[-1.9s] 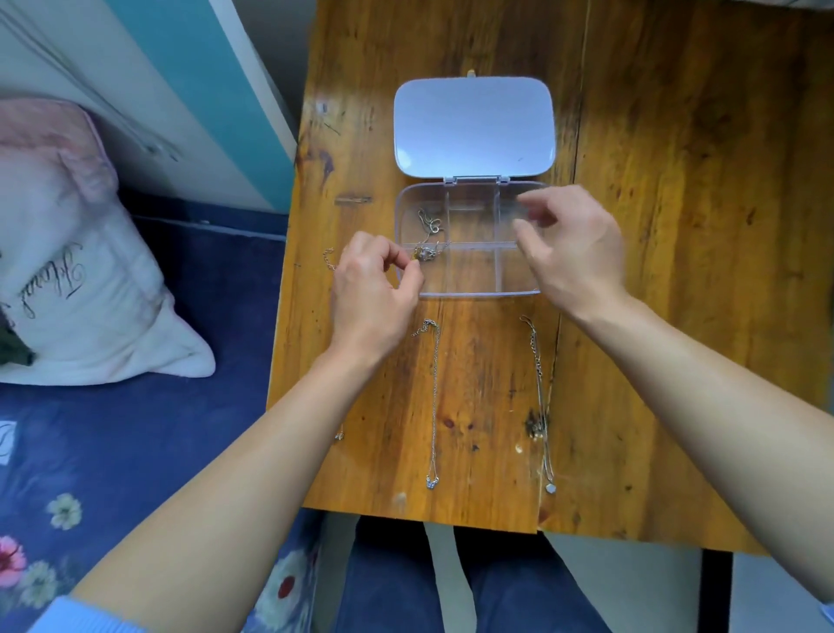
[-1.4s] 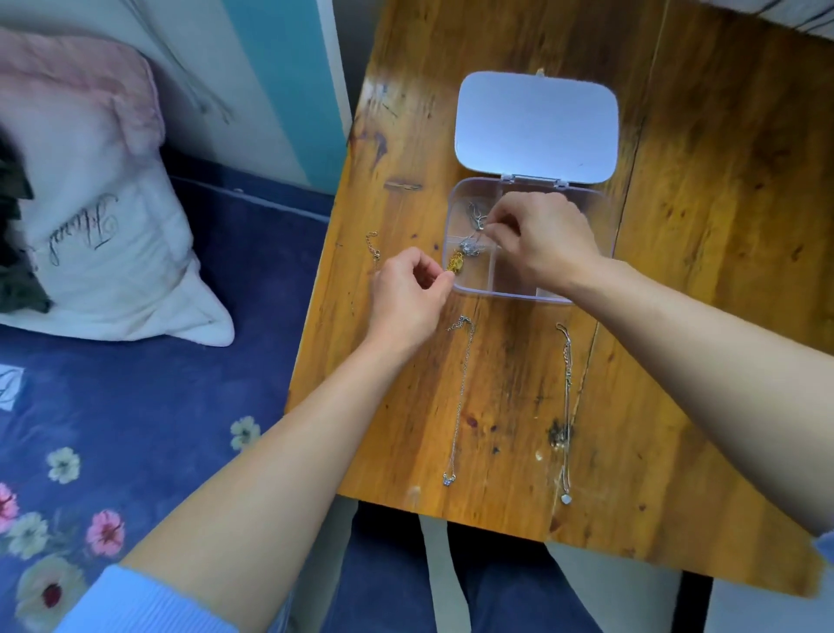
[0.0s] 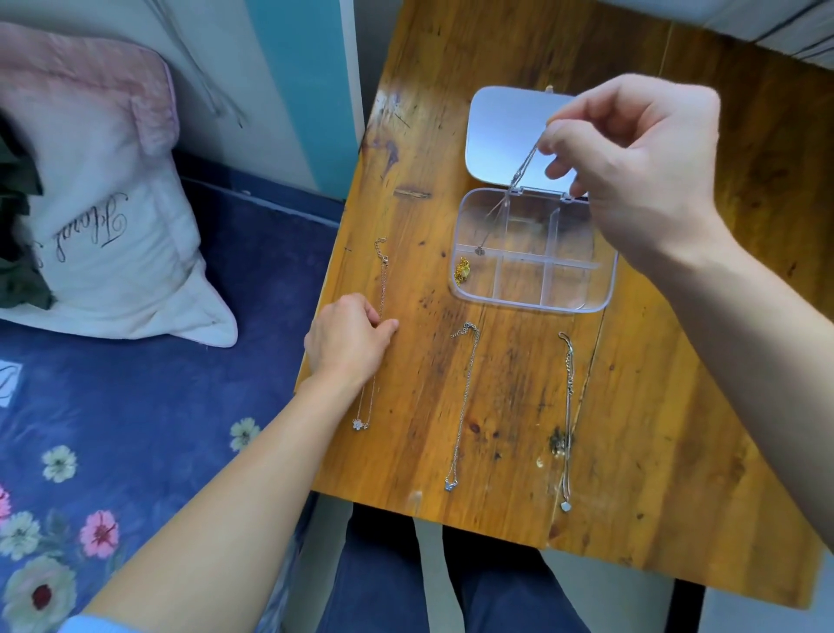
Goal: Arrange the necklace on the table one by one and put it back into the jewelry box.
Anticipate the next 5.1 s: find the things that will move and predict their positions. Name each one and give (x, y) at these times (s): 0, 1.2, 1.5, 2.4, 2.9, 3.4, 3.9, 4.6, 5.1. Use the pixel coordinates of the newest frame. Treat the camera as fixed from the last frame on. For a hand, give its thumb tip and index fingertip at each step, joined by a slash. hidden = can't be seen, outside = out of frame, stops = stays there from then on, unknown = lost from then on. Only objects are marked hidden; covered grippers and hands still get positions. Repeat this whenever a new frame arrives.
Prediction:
silver chain necklace: (511, 189) (478, 229) stops
rose-gold necklace with flower pendant: (375, 352) (375, 346) (410, 328) (531, 266) (527, 290) stops
silver necklace with round pendant: (569, 420) (569, 420) (569, 420) (569, 420) (569, 420) (569, 409) (636, 313) (628, 220) (640, 200)
left hand: (397, 312)/(379, 321) (391, 330)/(382, 338) (426, 312)/(421, 323) (547, 235)/(552, 241) (524, 282)/(513, 282) (520, 289)/(496, 305) stops
right hand: (562, 125)/(547, 130) (589, 238)/(581, 229) (593, 273)/(609, 247) (604, 270)/(606, 251) (600, 332)/(604, 334) (568, 399)/(573, 418) (708, 254)/(705, 262) (731, 124)/(753, 141) (774, 90)/(793, 111)

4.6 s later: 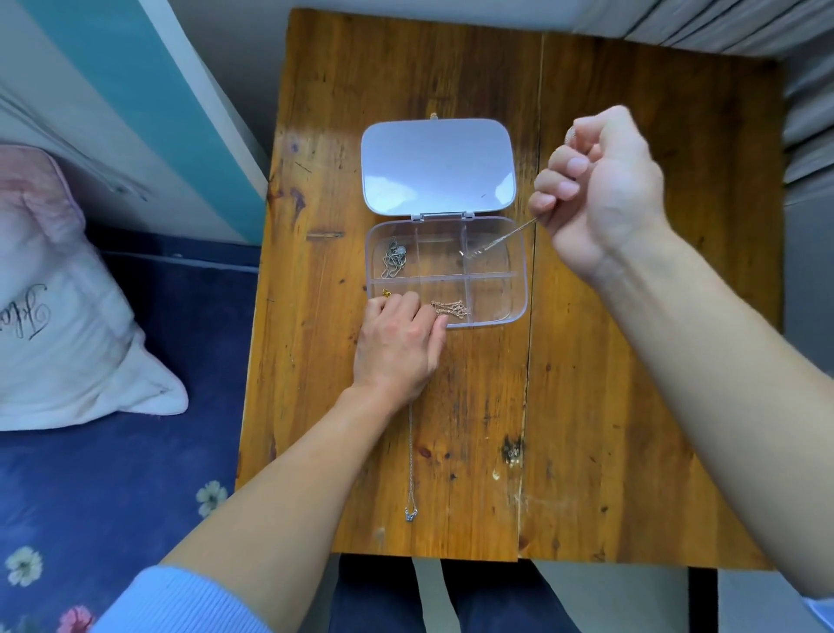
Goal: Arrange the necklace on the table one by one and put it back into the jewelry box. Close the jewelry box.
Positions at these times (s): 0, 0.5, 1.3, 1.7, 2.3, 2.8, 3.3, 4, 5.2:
silver necklace with round pendant: (508, 235) (517, 214) (492, 251) stops
thin silver necklace with small pendant: (410, 450) (410, 450) (410, 450) (410, 450) (412, 438) (456, 438) (689, 383) (762, 386) hidden
left hand: (437, 312)/(422, 330) (437, 313)/(421, 331) (439, 314)/(427, 327) (397, 367)/(388, 373) (403, 353)/(396, 365) (431, 356)/(429, 361) (648, 281)/(652, 272) (739, 284)/(749, 290) (375, 231)/(368, 222)
right hand: (572, 135)/(586, 151) (599, 100)/(612, 119) (519, 243)/(512, 248) (470, 442)/(474, 440) (418, 504)/(426, 514) (466, 506)/(468, 512) (678, 453)/(681, 450) (721, 462)/(729, 458) (514, 174)/(523, 156)

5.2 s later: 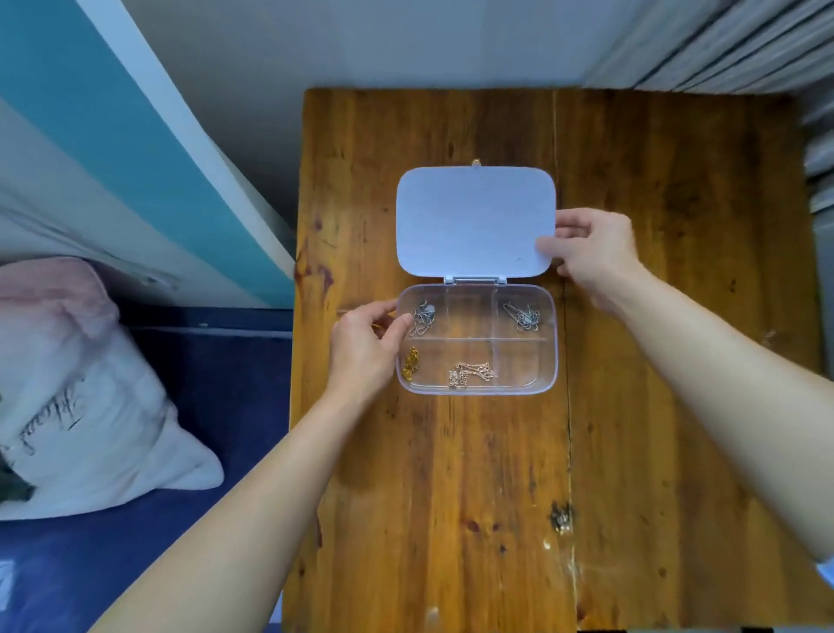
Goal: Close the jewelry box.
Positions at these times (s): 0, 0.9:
left hand: (407, 309)/(398, 296) (417, 337)/(394, 309)
right hand: (539, 238)/(547, 218) (563, 374)/(554, 329)

